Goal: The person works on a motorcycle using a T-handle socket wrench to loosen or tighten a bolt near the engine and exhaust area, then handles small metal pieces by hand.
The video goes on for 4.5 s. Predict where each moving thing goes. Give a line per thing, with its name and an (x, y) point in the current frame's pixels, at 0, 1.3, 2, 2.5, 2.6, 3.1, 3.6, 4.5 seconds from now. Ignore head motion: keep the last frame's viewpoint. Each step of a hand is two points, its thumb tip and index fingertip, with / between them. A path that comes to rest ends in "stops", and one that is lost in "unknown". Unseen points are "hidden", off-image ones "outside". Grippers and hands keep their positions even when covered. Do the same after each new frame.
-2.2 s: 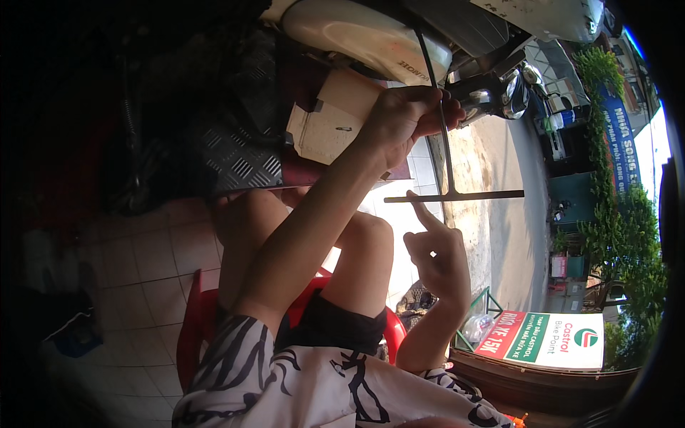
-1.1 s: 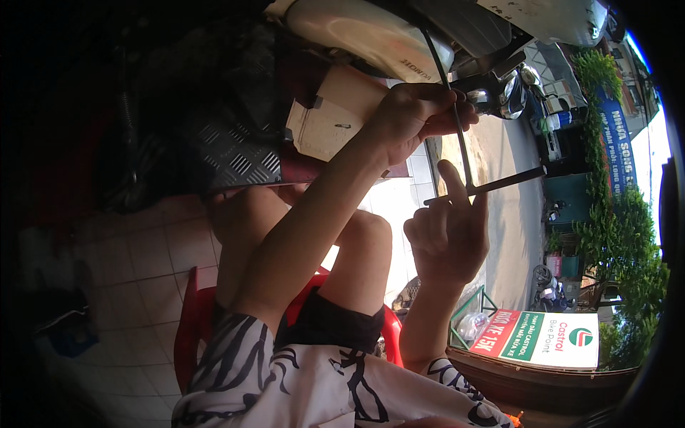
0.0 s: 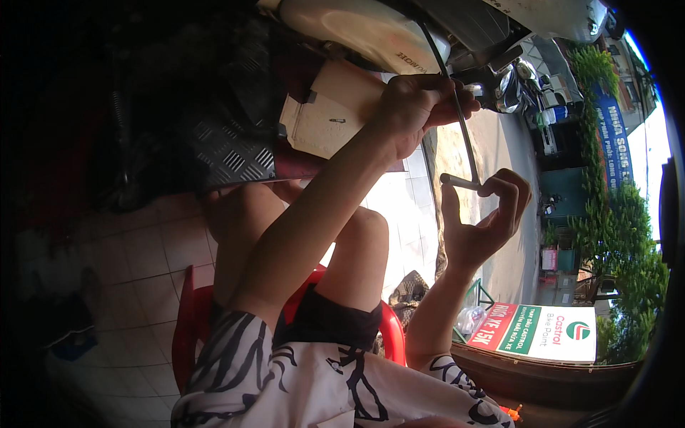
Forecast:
T-handle socket wrench: (462, 120) (392, 190) (395, 201) (396, 194) (396, 193) (402, 184) (451, 169) (481, 134)
small metal bolt: (337, 121) (340, 127) (372, 126) (378, 123) (382, 120) hidden hidden hidden
left hand: (447, 83)/(462, 89) (331, 115)/(334, 112) (378, 111)/(376, 113) (377, 117)/(374, 112) (380, 120)/(377, 111) (407, 121)/(407, 114) (454, 116)/(449, 95) (466, 93)/(450, 68)
right hand: (447, 179)/(483, 189) (438, 234)/(431, 257) (428, 250)/(419, 269) (425, 248)/(412, 268) (416, 248)/(402, 267) (397, 250)/(382, 267) (452, 229)/(439, 248) (499, 177)/(497, 199)

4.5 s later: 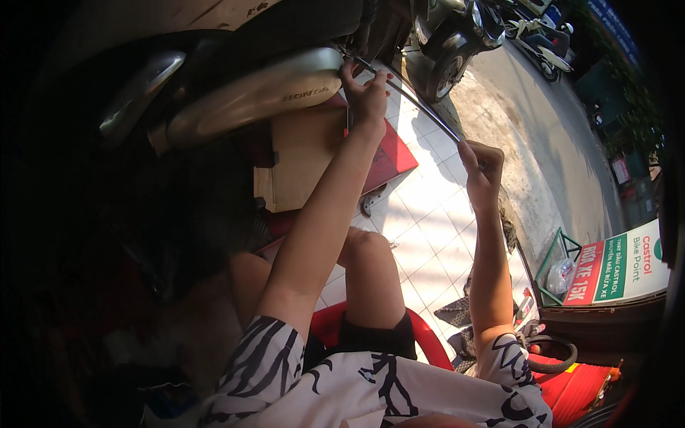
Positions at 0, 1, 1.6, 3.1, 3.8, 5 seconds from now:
T-handle socket wrench: (420, 106) (399, 128) (399, 124) (388, 126) (377, 128) (378, 126)
left hand: (384, 73)/(359, 59) (402, 129)/(412, 133) (392, 114)/(405, 118) (377, 105)/(391, 106) (372, 108)/(380, 108) (385, 122)/(385, 105)
right hand: (460, 142)/(475, 166) (451, 190)/(461, 167) (435, 215)/(443, 166) (395, 233)/(395, 174) (411, 195)/(412, 161) (390, 199)/(381, 199)

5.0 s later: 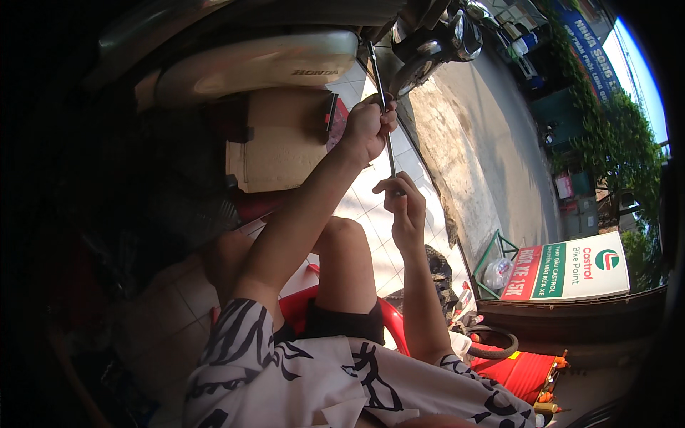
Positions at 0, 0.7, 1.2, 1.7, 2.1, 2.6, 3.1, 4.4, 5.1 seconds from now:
T-handle socket wrench: (384, 118) (395, 120) (406, 117) (408, 116) (409, 116) (405, 117) (402, 118) (393, 119) (393, 118)
left hand: (383, 114)/(388, 98) (387, 107)/(396, 99) (410, 124)/(414, 116) (407, 115)/(413, 112) (401, 101)/(412, 106) (395, 99)/(407, 103) (392, 100)/(403, 103) (385, 95)/(394, 97) (382, 95)/(390, 95)
right hand: (403, 193)/(377, 190) (444, 176)/(403, 177) (448, 179)/(457, 161) (397, 204)/(394, 184) (425, 201)/(431, 164) (412, 209)/(416, 171) (409, 202)/(417, 170) (400, 215)/(408, 178) (419, 195)/(426, 161)

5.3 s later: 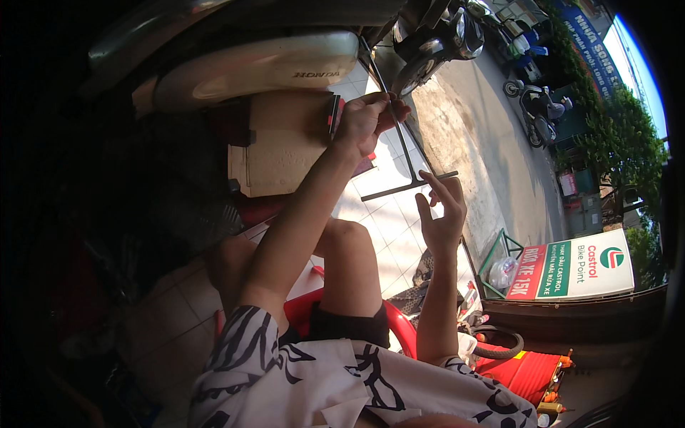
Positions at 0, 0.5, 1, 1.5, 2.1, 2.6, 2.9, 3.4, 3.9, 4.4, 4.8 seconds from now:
T-handle socket wrench: (396, 122) (399, 121) (401, 118) (405, 119) (416, 118) (401, 130) (373, 193) (297, 247) (284, 258) (278, 256) (276, 254)
left hand: (384, 96)/(393, 97) (387, 99)/(397, 102) (388, 97)/(399, 100) (389, 97)/(408, 102) (395, 99)/(416, 105) (398, 120)/(408, 130) (374, 183)/(377, 193) (301, 245)/(302, 243) (283, 301)/(282, 295) (274, 304)/(275, 297) (275, 304)/(272, 301)
right hand: (418, 197)/(423, 171) (427, 195)/(428, 178) (429, 184)/(431, 175) (438, 168)/(450, 164) (447, 171)/(439, 173) (405, 198)/(410, 200) (372, 259)/(380, 256) (314, 297)/(323, 290) (303, 298)/(312, 289) (300, 296)/(309, 289) (295, 294)/(302, 289)

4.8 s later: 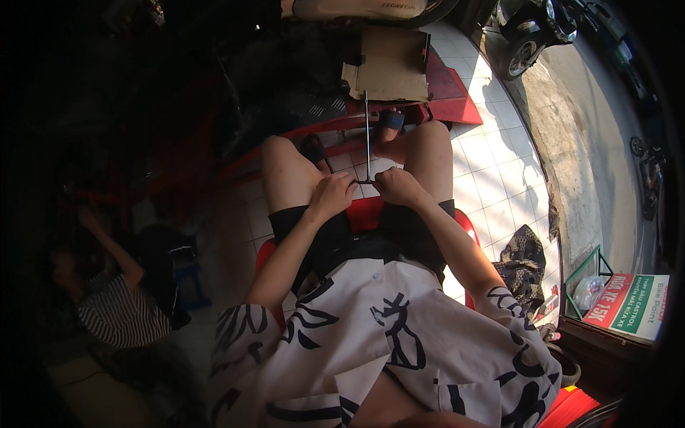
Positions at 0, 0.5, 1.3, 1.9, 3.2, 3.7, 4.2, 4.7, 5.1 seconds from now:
T-handle socket wrench: (367, 141) (368, 144) (358, 142) (354, 127) (348, 136) (349, 131) stops
left hand: (354, 184)/(353, 183) (361, 189)/(360, 188) (354, 190)/(354, 191) (350, 175)/(353, 172) (352, 184)/(349, 185) (351, 176)/(351, 174) stops
right hand: (375, 186)/(383, 185) (376, 190)/(384, 186) (375, 188)/(374, 189) (371, 172)/(368, 170) (367, 181)/(367, 181) (364, 175)/(368, 174) (363, 172)/(366, 170) stops

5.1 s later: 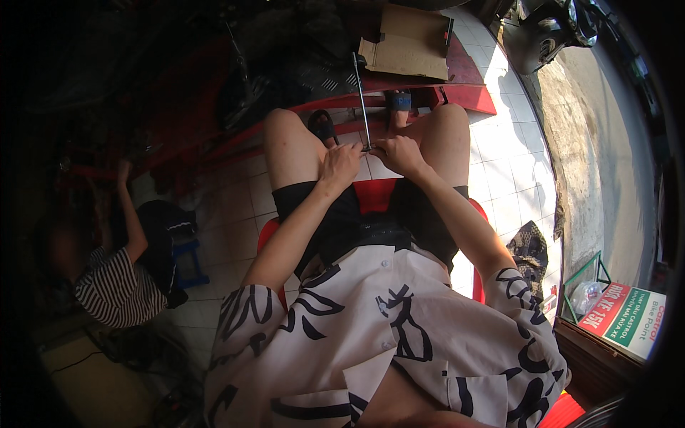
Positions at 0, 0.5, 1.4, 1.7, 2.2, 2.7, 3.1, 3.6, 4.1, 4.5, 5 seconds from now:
T-handle socket wrench: (363, 105) (362, 106) (372, 101) (375, 111) (363, 102) (362, 93) (358, 86) (361, 90) (358, 84) (353, 85) (368, 99)
left hand: (363, 152)/(358, 150) (364, 153)/(358, 153) (350, 145)/(353, 138) (348, 154)/(352, 151) (346, 148)/(349, 148) (341, 129)/(344, 123) (340, 129)/(342, 121) (352, 132)/(350, 126) (352, 129)/(347, 107) (349, 128)/(342, 103) (355, 138)/(354, 134)
right hand: (374, 152)/(378, 147) (375, 154)/(379, 148) (388, 144)/(381, 142) (388, 160)/(382, 163) (385, 144)/(381, 144) (384, 124)/(381, 119) (382, 120)/(378, 115) (380, 129)/(375, 123) (376, 118)/(375, 113) (366, 119)/(366, 116) (372, 139)/(376, 134)

